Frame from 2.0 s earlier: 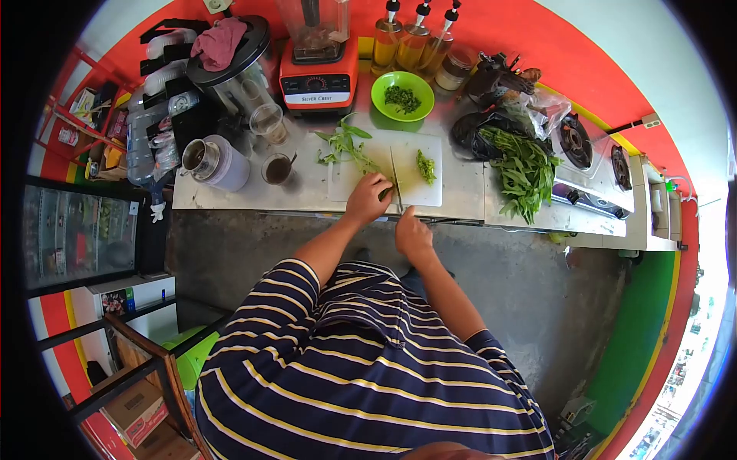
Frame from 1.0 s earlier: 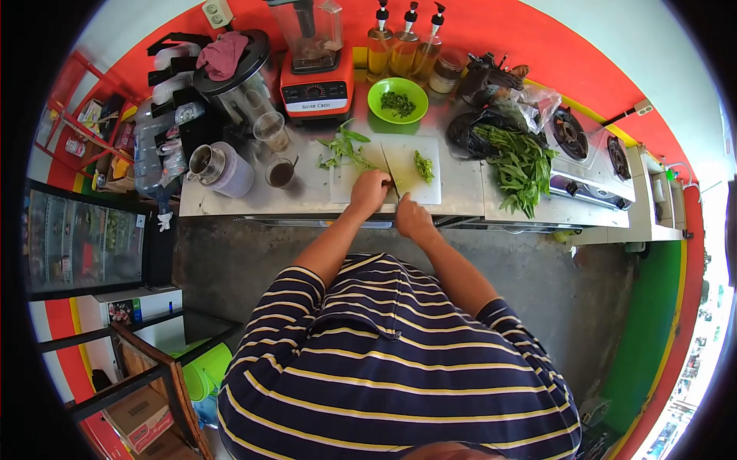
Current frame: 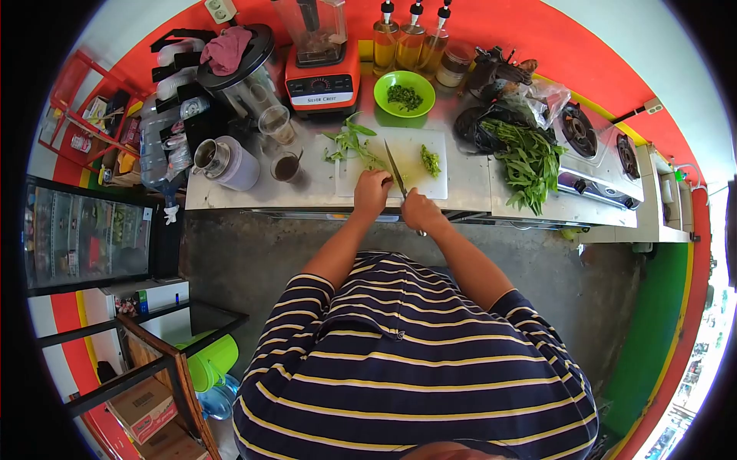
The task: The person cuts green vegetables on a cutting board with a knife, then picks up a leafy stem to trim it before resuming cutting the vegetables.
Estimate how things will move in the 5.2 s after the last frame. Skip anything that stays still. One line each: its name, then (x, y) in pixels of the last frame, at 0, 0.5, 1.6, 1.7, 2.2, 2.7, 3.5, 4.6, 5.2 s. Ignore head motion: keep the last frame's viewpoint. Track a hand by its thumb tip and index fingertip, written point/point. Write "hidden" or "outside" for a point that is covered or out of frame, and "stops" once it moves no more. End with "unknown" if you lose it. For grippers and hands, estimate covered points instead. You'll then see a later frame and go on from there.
kitchen knife: (397, 176) (398, 178) (414, 173) (411, 171) (410, 172) (407, 168) (399, 167) (401, 173) (400, 174)
short green vegetable stalks: (389, 179) (391, 181) (405, 176) (408, 176) (408, 176) (404, 176) stops
left hand: (390, 181)/(390, 177) (393, 180)/(394, 176) (405, 177)/(405, 174) (406, 177)/(407, 173) (406, 177)/(405, 170) (401, 178)/(400, 171) (388, 188)/(398, 176) stops
right hand: (404, 202)/(414, 197) (409, 206)/(415, 200) (421, 202)/(428, 196) (418, 205)/(425, 197) (416, 204)/(423, 194) (415, 198)/(420, 184) (410, 208)/(415, 194) stops

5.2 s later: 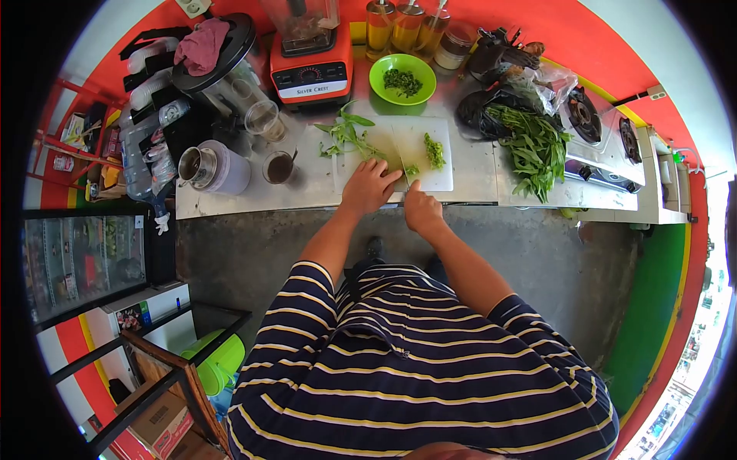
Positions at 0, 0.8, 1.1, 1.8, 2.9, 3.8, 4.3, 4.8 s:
kitchen knife: (403, 167) (401, 164) (400, 162) (399, 169) (404, 164) (424, 165) (413, 161) (409, 162)
short green vegetable stalks: (405, 172) (403, 171) (402, 170) (402, 171) (400, 176) (421, 173) (408, 172) (410, 173)
left hand: (390, 183)/(399, 169) (392, 177)/(395, 169) (392, 176)/(395, 170) (392, 175)/(394, 170) (393, 179)/(391, 173) (420, 174)/(416, 172) (407, 171)/(404, 171) (408, 173)/(406, 173)
right hand: (413, 207)/(418, 189) (410, 198)/(418, 182) (406, 194)/(414, 182) (405, 205)/(413, 194) (415, 201)/(419, 191) (440, 199)/(442, 187) (429, 193)/(433, 182) (427, 196)/(428, 181)

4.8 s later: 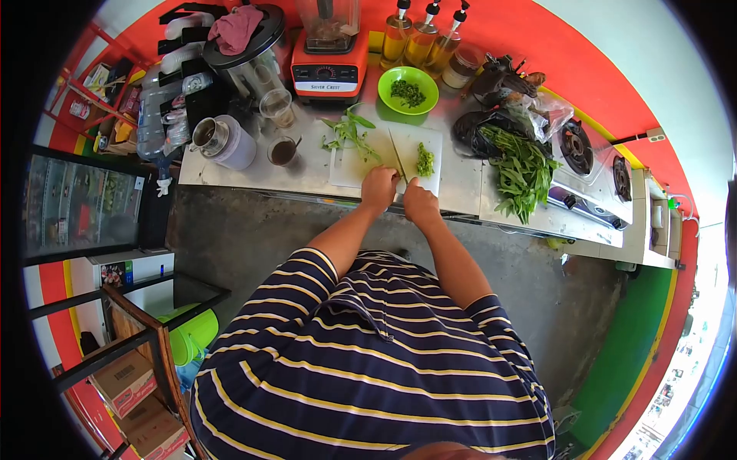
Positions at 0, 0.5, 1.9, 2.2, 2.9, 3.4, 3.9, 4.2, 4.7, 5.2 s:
kitchen knife: (401, 166) (399, 167) (398, 172) (407, 179) (479, 171) (483, 200) (494, 210) (495, 208) (495, 212) (485, 201)
leafy green stem: (350, 135) (350, 135) (350, 135) (350, 135) (350, 135) (354, 134) (355, 134) (361, 135) (367, 125) (364, 121)
left hand: (398, 175)/(397, 176) (395, 177)/(395, 175) (365, 174)/(363, 160) (348, 185)/(348, 172) (337, 154)/(339, 136) (342, 147)/(347, 134) (351, 143)/(351, 135) (354, 137)/(354, 133) (361, 118)/(361, 116) (359, 116)/(361, 116)
right hand: (412, 199)/(416, 186) (408, 199)/(414, 189) (411, 204)/(417, 191) (419, 214)/(427, 199) (468, 208)/(480, 203) (467, 236)/(477, 234) (474, 242)/(482, 242) (476, 239)/(484, 240) (476, 245)/(484, 243) (472, 237)/(479, 234)

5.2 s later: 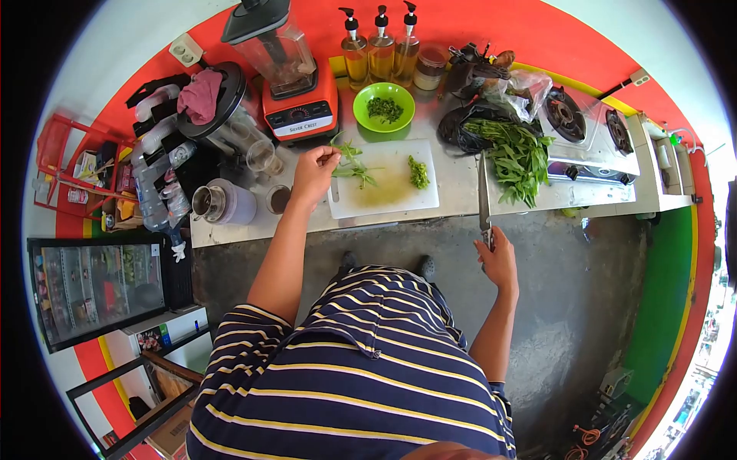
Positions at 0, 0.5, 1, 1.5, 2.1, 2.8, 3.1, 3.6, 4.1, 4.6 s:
kitchen knife: (484, 200) (413, 162) (377, 133) (382, 126) (382, 132) (383, 132) (383, 127) (394, 128) (395, 135) (397, 145)
leafy green stem: (347, 154) (351, 157) (365, 171) (370, 169) (375, 184) (373, 183) (373, 181) (374, 176) (377, 181) (378, 191)
left hand: (339, 153)/(341, 151) (354, 159)/(356, 157) (365, 167)/(367, 163) (372, 169)/(372, 163) (369, 168)/(371, 162) (377, 161)/(376, 156) (375, 161)/(378, 158) (365, 159)/(369, 158) (378, 161)/(378, 155) (379, 172)/(382, 164)
right hand: (478, 239)/(485, 234) (430, 195)/(434, 189) (377, 167)/(384, 170) (376, 162)/(380, 166) (382, 165)/(387, 173) (383, 169)/(385, 176) (381, 165)/(382, 170) (389, 164)/(390, 170) (386, 167)/(387, 173) (383, 170)/(385, 174)

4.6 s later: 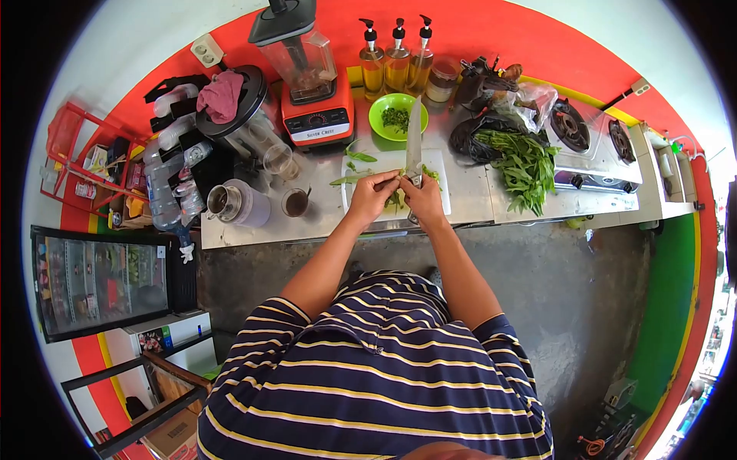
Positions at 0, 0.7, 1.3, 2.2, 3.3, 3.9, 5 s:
kitchen knife: (413, 152) (415, 193) (417, 193) (418, 198) (417, 203) (417, 200) (409, 199)
left hand: (397, 176)/(399, 170) (392, 187)/(393, 186) (401, 197)/(402, 192) (396, 193)/(396, 191) (395, 191)/(393, 191) (402, 200)/(403, 199) (399, 202)/(403, 200)
right hand: (400, 175)/(402, 180) (424, 216)/(431, 217) (426, 213)/(435, 216) (429, 217)/(438, 219) (428, 222)/(436, 225) (429, 219)/(438, 220) (415, 220)/(426, 217)

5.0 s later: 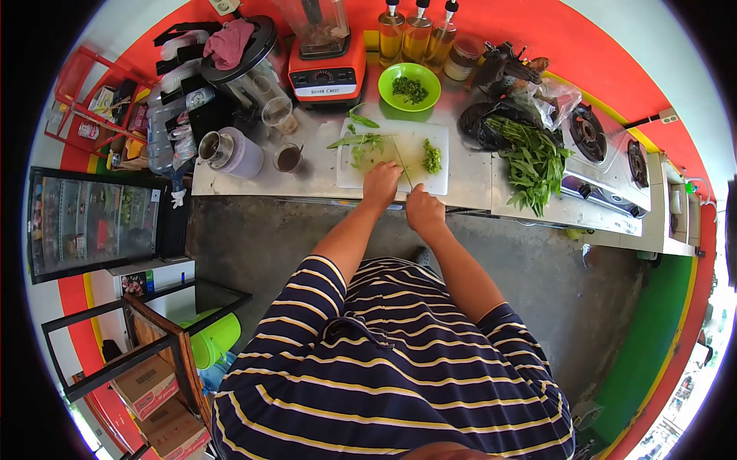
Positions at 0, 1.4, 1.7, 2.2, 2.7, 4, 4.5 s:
kitchen knife: (405, 171) (399, 166) (398, 169) (397, 166) (395, 170) stops
leafy green stem: (402, 170) (393, 170) (396, 169) (392, 170) (394, 173) (390, 174) (389, 179)

